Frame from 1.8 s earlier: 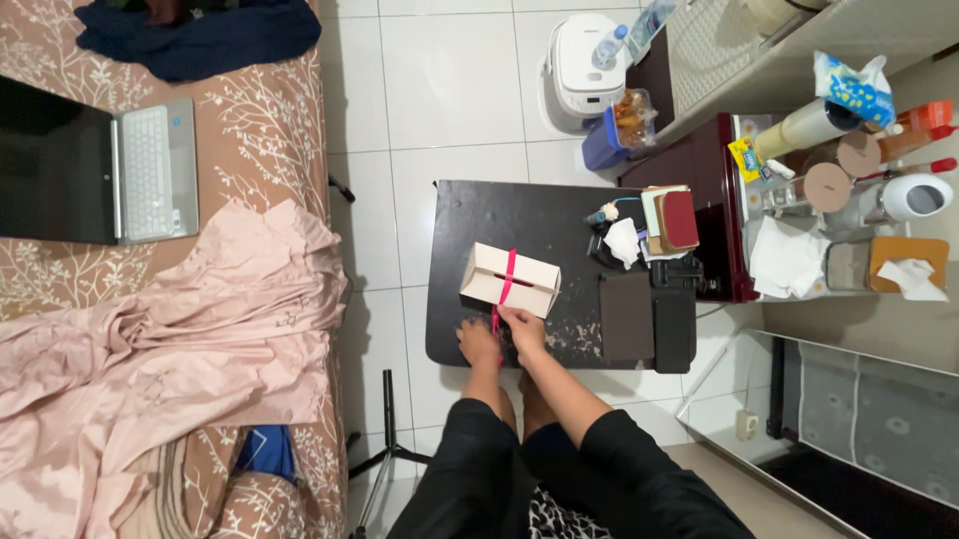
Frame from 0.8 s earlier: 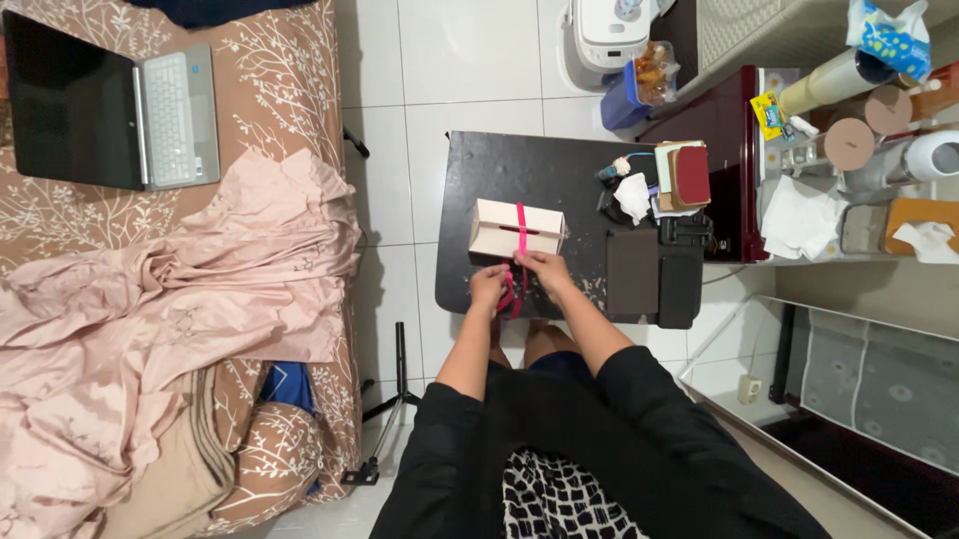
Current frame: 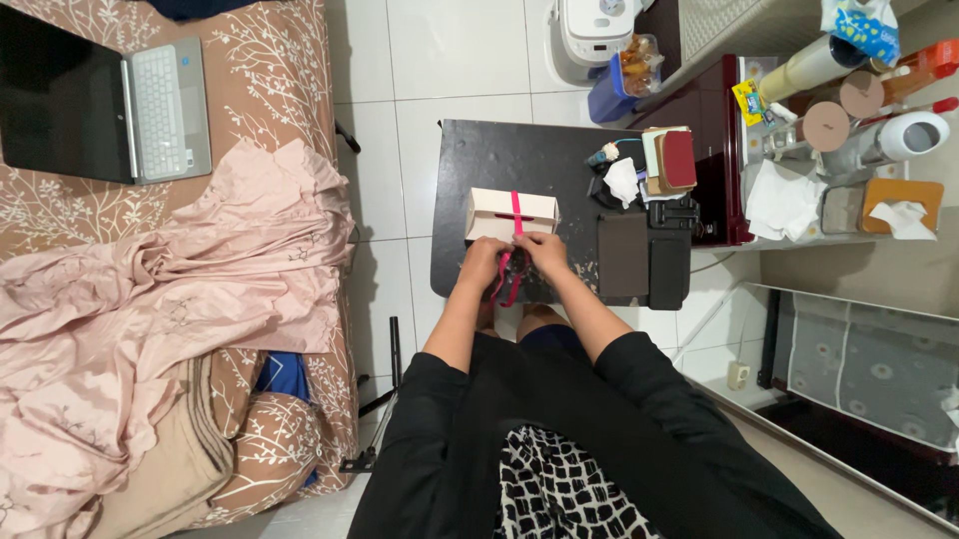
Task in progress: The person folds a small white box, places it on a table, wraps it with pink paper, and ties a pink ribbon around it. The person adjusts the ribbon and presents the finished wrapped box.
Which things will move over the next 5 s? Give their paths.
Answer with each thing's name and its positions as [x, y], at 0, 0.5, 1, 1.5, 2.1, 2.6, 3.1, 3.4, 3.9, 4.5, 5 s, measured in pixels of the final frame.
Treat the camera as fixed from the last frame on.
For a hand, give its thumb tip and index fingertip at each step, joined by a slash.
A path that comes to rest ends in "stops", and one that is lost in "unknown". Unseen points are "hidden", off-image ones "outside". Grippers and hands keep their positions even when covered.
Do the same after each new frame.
small white cardboard box: [512, 216] [512, 216] [512, 216] [512, 216] [512, 216] [512, 216] [508, 225] [511, 228] [521, 218] [516, 246] [504, 254]
pink ribbon: [514, 252] [514, 247] [507, 246] [504, 246] [504, 243] [503, 241] [503, 235] [505, 236] [511, 225] stops
left hand: [501, 252]/[512, 244] [505, 241]/[509, 232] [498, 234]/[501, 228] [501, 231]/[505, 225] [503, 233]/[508, 224] [508, 226]/[501, 223] [501, 209]/[506, 203] [508, 212]/[514, 207] [507, 208]/[518, 198] [481, 260]/[498, 250] [478, 246]/[492, 237]
right hand: [515, 236]/[516, 238] [520, 236]/[521, 235] [511, 238]/[512, 236] [499, 253]/[502, 250] [506, 239]/[503, 230] [500, 250]/[507, 233] [496, 256]/[496, 257] [490, 261]/[489, 266] [517, 251]/[515, 249] [554, 211]/[546, 204] [548, 204]/[539, 192]

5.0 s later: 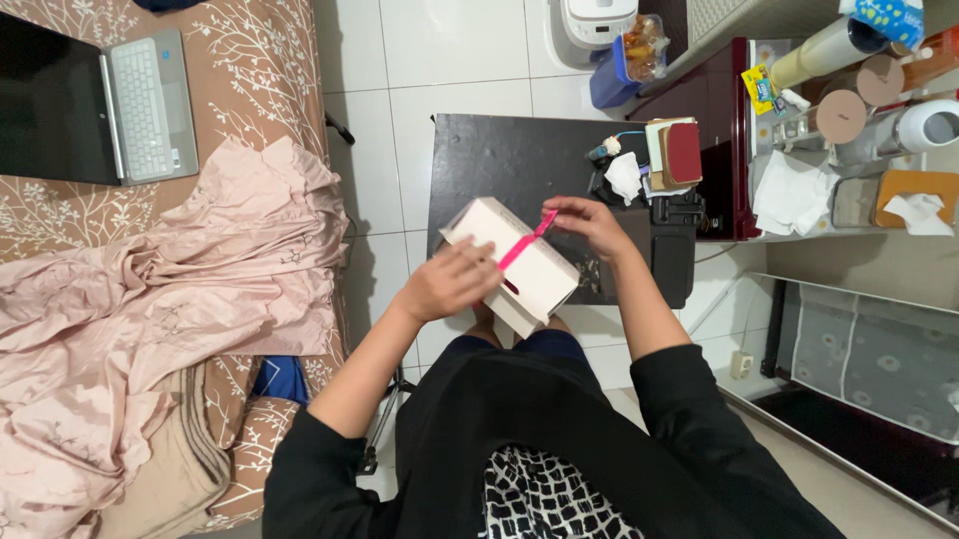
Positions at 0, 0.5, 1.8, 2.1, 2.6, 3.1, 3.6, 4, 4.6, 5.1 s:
small white cardboard box: [511, 265] [523, 249] [611, 115] [609, 126] [597, 128] [613, 151] [598, 434] [604, 453] [605, 406] [613, 336]
pink ribbon: [523, 246] [496, 227] [557, 108] [557, 117] [538, 124] [530, 165] [576, 339] [601, 416] [600, 375] [608, 306]
left hand: [486, 276]/[500, 267] [487, 219]/[500, 207] [527, 59]/[559, 32] [538, 62]/[563, 41] [521, 71]/[556, 50] [512, 132]/[539, 119] [541, 446]/[538, 461] [544, 472]/[544, 506] [574, 432]/[563, 449] [578, 340]/[581, 355]
right hand: [557, 219]/[548, 205] [561, 204]/[551, 196] [633, 166]/[616, 156] [630, 167]/[607, 156] [614, 189]/[608, 181] [598, 221]/[597, 203] [612, 216]/[630, 183] [685, 312]/[689, 279] [663, 347]/[661, 330] [657, 299]/[658, 283]

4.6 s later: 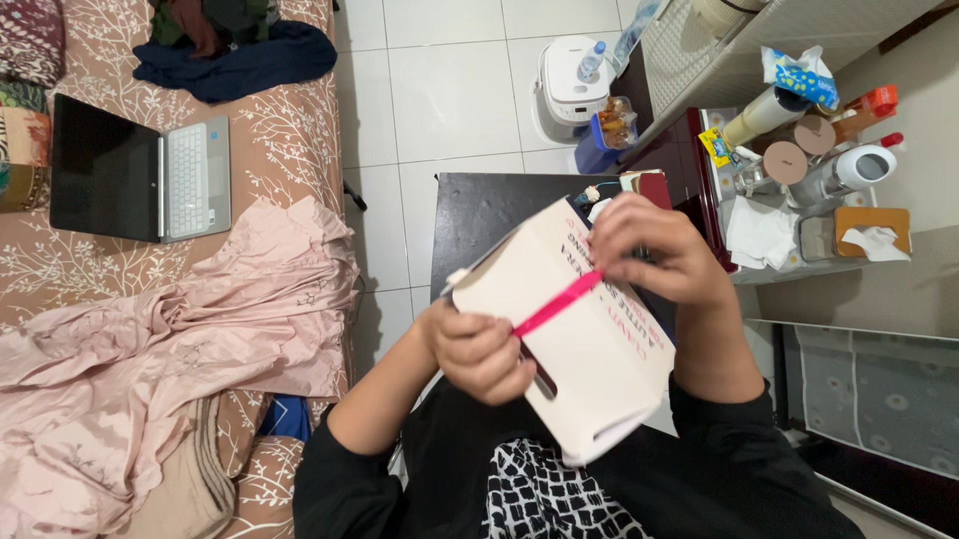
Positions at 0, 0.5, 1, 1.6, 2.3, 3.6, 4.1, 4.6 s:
small white cardboard box: [562, 326] [569, 279] [578, 284] [590, 293] [577, 294] [548, 170] stops
pink ribbon: [557, 304] [564, 256] [566, 271] [575, 280] [570, 260] [540, 207] [551, 199] [552, 203]
left hand: [541, 357]/[528, 364] [542, 288]/[544, 296] [555, 289]/[563, 293] [572, 299]/[582, 302] [554, 293]/[558, 302] [531, 163]/[538, 148] [525, 163]/[534, 152] [533, 167]/[538, 160]
right hand: [607, 279]/[604, 266] [602, 248]/[602, 236] [608, 263]/[593, 258] [580, 265]/[576, 265] [610, 254]/[603, 215] [559, 191]/[569, 187] [556, 222]/[563, 214] [531, 210]/[547, 199]

